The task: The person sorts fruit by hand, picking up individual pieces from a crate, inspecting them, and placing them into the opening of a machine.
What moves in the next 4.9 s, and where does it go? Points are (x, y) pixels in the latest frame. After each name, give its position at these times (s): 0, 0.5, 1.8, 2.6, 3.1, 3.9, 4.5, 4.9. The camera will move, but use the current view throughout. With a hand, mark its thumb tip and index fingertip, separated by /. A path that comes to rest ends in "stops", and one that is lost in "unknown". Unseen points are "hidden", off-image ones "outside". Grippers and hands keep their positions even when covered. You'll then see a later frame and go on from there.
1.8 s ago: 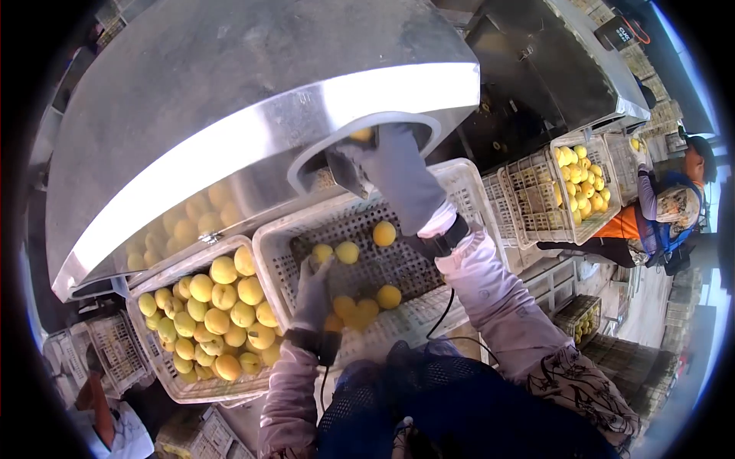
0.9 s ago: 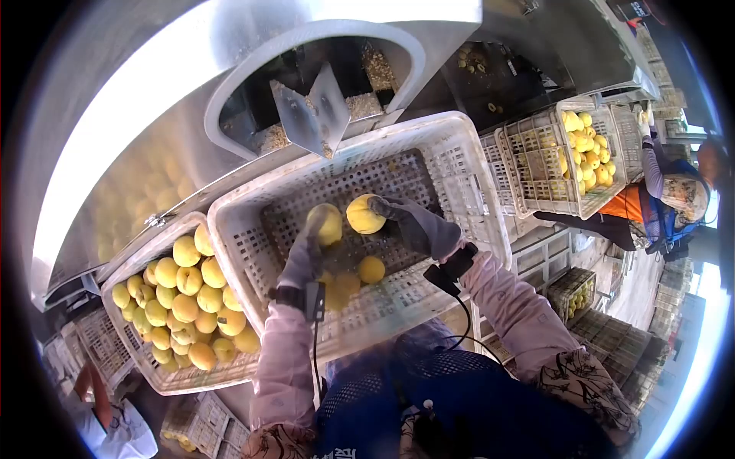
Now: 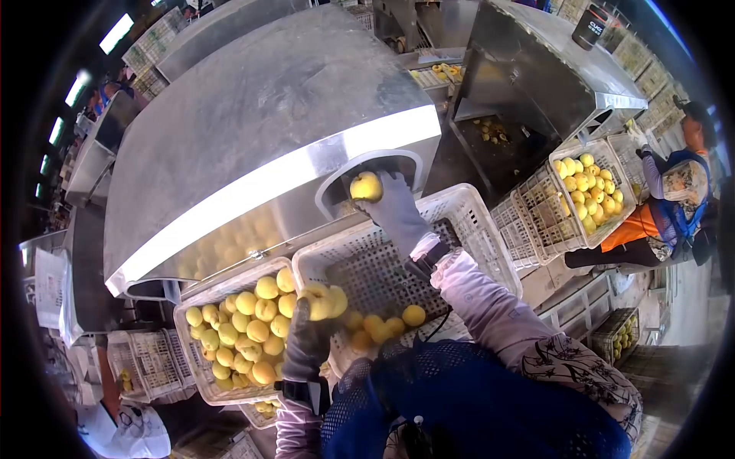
yellow peach: (315, 302) (308, 289) (318, 293) (363, 256) (366, 189) hidden hidden hidden
yellow peach: (334, 302) (336, 287) (360, 176) hidden hidden hidden hidden hidden
yellow peach: (413, 316) (413, 316) (413, 316) (413, 316) (413, 316) (408, 314) (422, 262) (432, 252)
left hand: (300, 296)/(323, 285) (348, 304)/(322, 276) (341, 297)/(336, 281) (361, 278)/(352, 252) (335, 285)/(358, 282) (402, 329)/(394, 317) stops
right hand: (357, 199)/(373, 168) (352, 239)/(361, 207) (347, 183)/(365, 159) (362, 276)/(363, 226) (354, 203)/(371, 172) (415, 317)/(411, 306) (437, 264)/(412, 254) (446, 252)/(424, 234)

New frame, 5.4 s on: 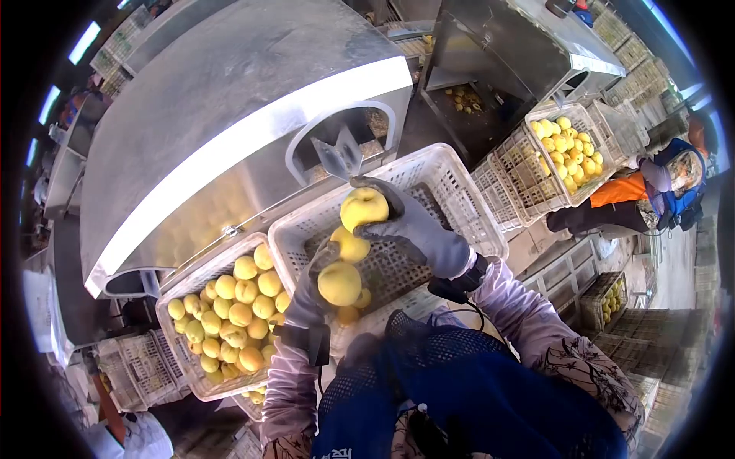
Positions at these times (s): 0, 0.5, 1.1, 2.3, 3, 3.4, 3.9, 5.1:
yellow peach: (364, 210) (352, 188) hidden hidden hidden hidden hidden hidden
yellow peach: (350, 242) (327, 254) (315, 279) (347, 235) (337, 153) hidden hidden hidden
yellow peach: (340, 283) (325, 301) (317, 320) (331, 284) (329, 273) (316, 266) (342, 226) hidden
left hand: (337, 242)/(354, 235) (306, 258)/(328, 254) (288, 281)/(318, 273) (319, 240)/(343, 228) (315, 243)/(328, 231) (319, 257)/(312, 235) (336, 228)/(331, 203) (343, 283)/(346, 274)
right hand: (362, 231)/(355, 182) (346, 212)/(354, 157) (315, 133)/(333, 120) (353, 252)/(339, 190) (332, 167)/(345, 134) (324, 150)/(332, 131) (358, 242)/(348, 191) (323, 136)/(338, 121)

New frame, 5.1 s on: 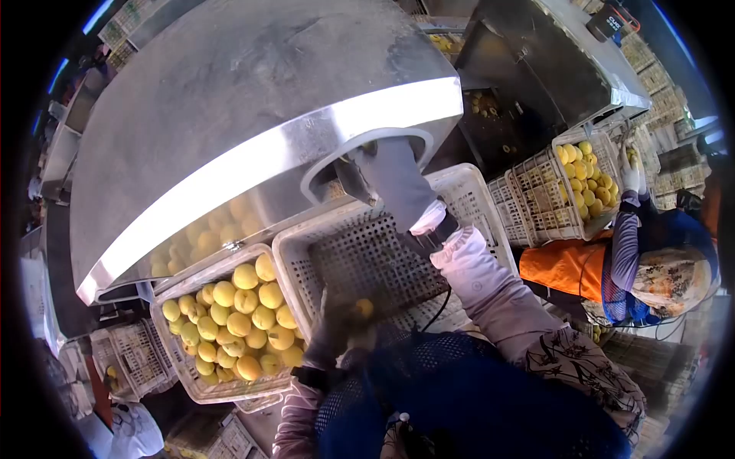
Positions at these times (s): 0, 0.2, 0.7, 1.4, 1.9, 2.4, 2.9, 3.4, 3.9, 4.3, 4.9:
yellow peach: hidden hidden hidden (407, 263) (402, 236) (365, 256) (363, 173) hidden hidden hidden hidden
yellow peach: (363, 308) (363, 308) (364, 308) (358, 303) (352, 299) (331, 290) (343, 312) (339, 289) (384, 244) (355, 163) hidden
yellow peach: hidden hidden (337, 300) (334, 295) (358, 296) (430, 296) (430, 296) (430, 296) (430, 296) (430, 296) (359, 254)
left hand: (350, 305)/(354, 294) (366, 294)/(343, 280) (365, 312)/(353, 295) (364, 311)/(349, 294) (358, 299)/(359, 286) (316, 286)/(335, 264) (337, 308)/(345, 301) (342, 293)/(346, 280) (390, 257)/(381, 227) (356, 297)/(347, 285) (362, 319)/(358, 307)
right hand: (345, 153)/(363, 134) (392, 215)/(397, 195) (440, 269)/(445, 263) (419, 258)/(400, 250) (412, 252)/(392, 208) (367, 278)/(366, 223) (351, 191)/(372, 151) (361, 198)/(368, 168) (389, 263)/(388, 212) (344, 178)/(365, 141) (364, 261)/(354, 239)

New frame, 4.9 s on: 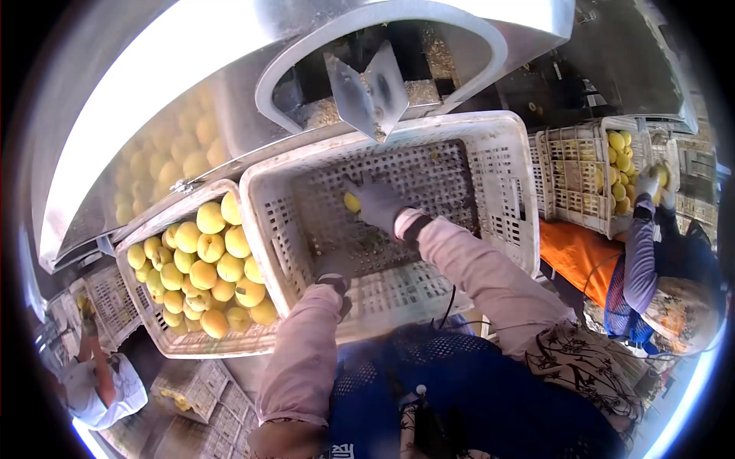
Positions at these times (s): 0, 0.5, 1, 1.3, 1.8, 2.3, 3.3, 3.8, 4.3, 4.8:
yellow peach: (353, 202) (389, 217) (433, 144) (358, 22) hidden hidden hidden hidden hidden hidden
orange-yellow peach: hidden (352, 243) (320, 299) (294, 305) (313, 287) (399, 142) hidden hidden hidden hidden
yellow peach: hidden hidden hidden hidden hidden hidden hidden hidden (155, 335) (125, 351)
yellow peach: hidden hidden hidden hidden hidden hidden hidden hidden (158, 348) (127, 354)
left hand: (348, 272)/(344, 256) (345, 231)/(351, 213) (304, 288)/(328, 241) (306, 301)/(295, 266) (312, 279)/(278, 242) (266, 235)/(317, 215) (170, 357)/(162, 343) (212, 312)/(187, 286) (156, 349)/(154, 326) (115, 345)/(116, 329)
right hand: (358, 206)/(349, 177) (389, 233)/(382, 182) (347, 123)/(396, 74) (329, 64)/(378, 30) (332, 292)/(316, 223) (356, 169)/(392, 89) (282, 308)/(268, 268) (210, 301)/(191, 265) (155, 344)/(151, 313) (133, 372)/(116, 328)

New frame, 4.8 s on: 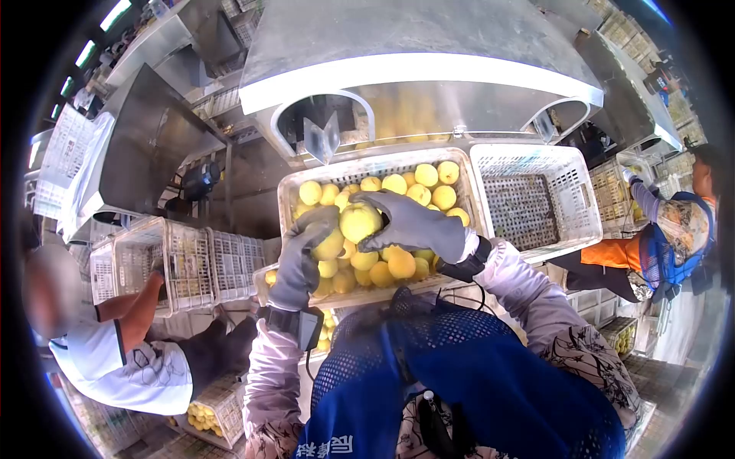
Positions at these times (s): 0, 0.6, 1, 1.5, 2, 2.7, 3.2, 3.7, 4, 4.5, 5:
yellow peach: (359, 221) (319, 134) hidden hidden hidden hidden hidden hidden hidden hidden hidden
yellow peach: (327, 243) (265, 255) (272, 210) (292, 188) (315, 125) hidden hidden hidden hidden hidden hidden
yellow peach: hidden hidden hidden hidden hidden (342, 196) (346, 177) (321, 141) hidden hidden hidden
yellow peach: hidden hidden hidden hidden hidden (323, 197) (333, 191) (287, 214) (279, 229) (293, 186) (298, 174)
left hand: (325, 222)/(335, 207) (260, 239)/(274, 233) (261, 200)/(278, 196) (279, 187)/(288, 167) (279, 232)/(287, 222) (332, 206)/(327, 185) (341, 210)/(332, 182) (299, 217)/(299, 198) (283, 223)/(286, 206) (283, 187)/(297, 173) (289, 194)/(292, 163)
right hand: (362, 247)/(355, 198) (303, 147)/(332, 120) (298, 141)/(327, 116) (287, 206)/(293, 159) (304, 133)/(328, 111) (340, 206)/(348, 193) (341, 204)/(346, 159) (309, 150)/(333, 125) (303, 116)/(324, 108) (290, 205)/(301, 160) (294, 196)/(304, 149)

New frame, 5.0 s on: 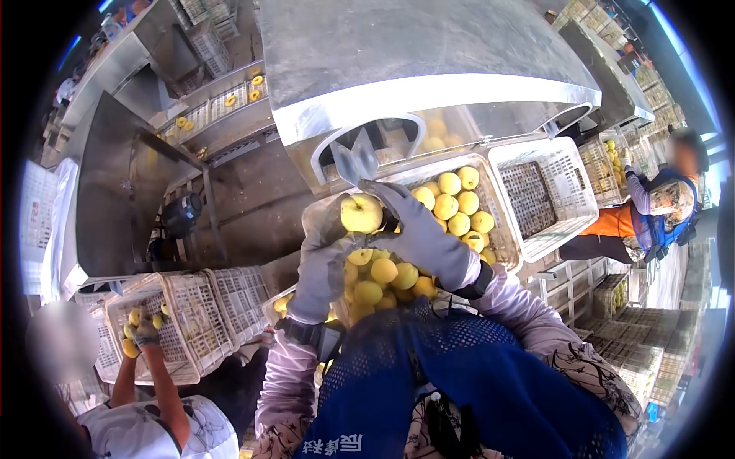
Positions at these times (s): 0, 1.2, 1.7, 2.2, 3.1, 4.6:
yellow peach: hidden (377, 224) (392, 231) (384, 225) hidden hidden
yellow peach: hidden (367, 265) (366, 265) (358, 253) (342, 231) hidden
left hand: (350, 237)/(342, 198) (365, 266)/(367, 249) (361, 240)/(370, 231) (358, 230)/(360, 215) (346, 229)/(341, 212) (373, 224)/(356, 204)
right hand: (365, 241)/(367, 183) (376, 232)/(379, 211) (402, 224)/(389, 207) (389, 240)/(385, 196) (349, 193)/(362, 147) (394, 210)/(403, 182)

